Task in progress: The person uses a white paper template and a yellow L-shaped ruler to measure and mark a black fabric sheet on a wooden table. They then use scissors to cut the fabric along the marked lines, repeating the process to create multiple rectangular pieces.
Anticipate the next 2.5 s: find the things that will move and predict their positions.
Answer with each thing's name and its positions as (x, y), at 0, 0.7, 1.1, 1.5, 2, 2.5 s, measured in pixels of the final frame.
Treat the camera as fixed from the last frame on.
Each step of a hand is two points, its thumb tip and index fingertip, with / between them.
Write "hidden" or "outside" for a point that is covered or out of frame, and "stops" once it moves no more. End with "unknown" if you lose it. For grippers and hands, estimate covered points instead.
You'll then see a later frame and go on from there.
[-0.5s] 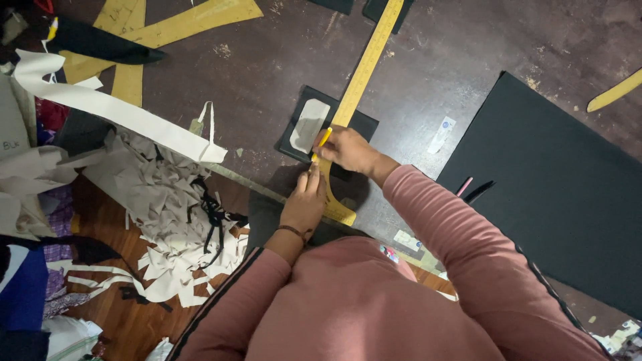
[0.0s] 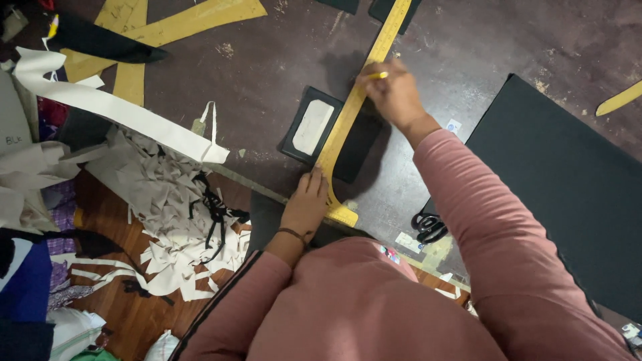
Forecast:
yellow L-shaped ruler: (355, 100) (361, 96) (419, 117) (439, 123) stops
yellow pencil: (374, 76) (363, 209) (411, 215) (426, 209) stops
small white paper template: (313, 126) (313, 126) (313, 128) (326, 137) (348, 144) (348, 144)
left hand: (318, 200)/(326, 175) (316, 166)/(317, 159) (311, 139)/(301, 118) (317, 135)/(314, 132) (333, 146)/(336, 129) (332, 155)/(339, 134)
right hand: (364, 84)/(363, 78) (355, 228)/(360, 217) (396, 234)/(407, 221) (412, 225)/(422, 217) (411, 227)/(420, 215) (412, 225)/(415, 210)

